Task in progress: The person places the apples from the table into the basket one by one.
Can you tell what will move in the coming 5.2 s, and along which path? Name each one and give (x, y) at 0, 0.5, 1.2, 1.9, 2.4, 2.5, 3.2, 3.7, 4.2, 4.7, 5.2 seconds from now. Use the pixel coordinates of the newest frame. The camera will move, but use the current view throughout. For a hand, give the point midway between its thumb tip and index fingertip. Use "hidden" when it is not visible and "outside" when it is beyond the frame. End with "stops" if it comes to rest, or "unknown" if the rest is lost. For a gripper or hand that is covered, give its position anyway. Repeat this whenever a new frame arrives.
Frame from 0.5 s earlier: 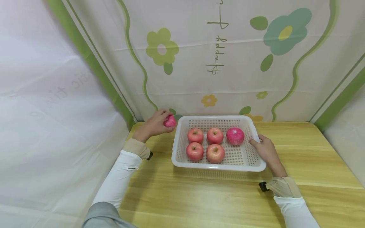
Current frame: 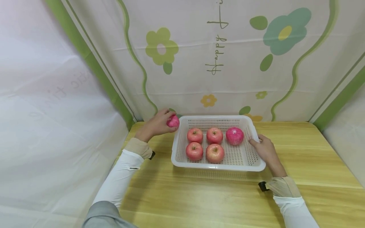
bright pink apple: (173, 122) (176, 123) (180, 124) (185, 125) (190, 127) (190, 127) (195, 130) (201, 132) (206, 133) (211, 135) (216, 137)
left hand: (176, 121) (180, 123) (184, 124) (188, 125) (193, 128) (194, 128) (199, 131) (205, 133) (210, 135) (215, 137) (220, 140)

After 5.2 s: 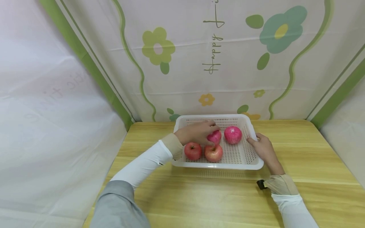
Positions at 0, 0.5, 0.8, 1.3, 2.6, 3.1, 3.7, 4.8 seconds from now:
bright pink apple: (214, 136) (220, 138) (223, 140) (229, 142) (238, 147) (239, 149) (239, 151) (240, 154)
left hand: (217, 140) (224, 141) (229, 142) (235, 144) (245, 150) (245, 152) (244, 155) (246, 157)

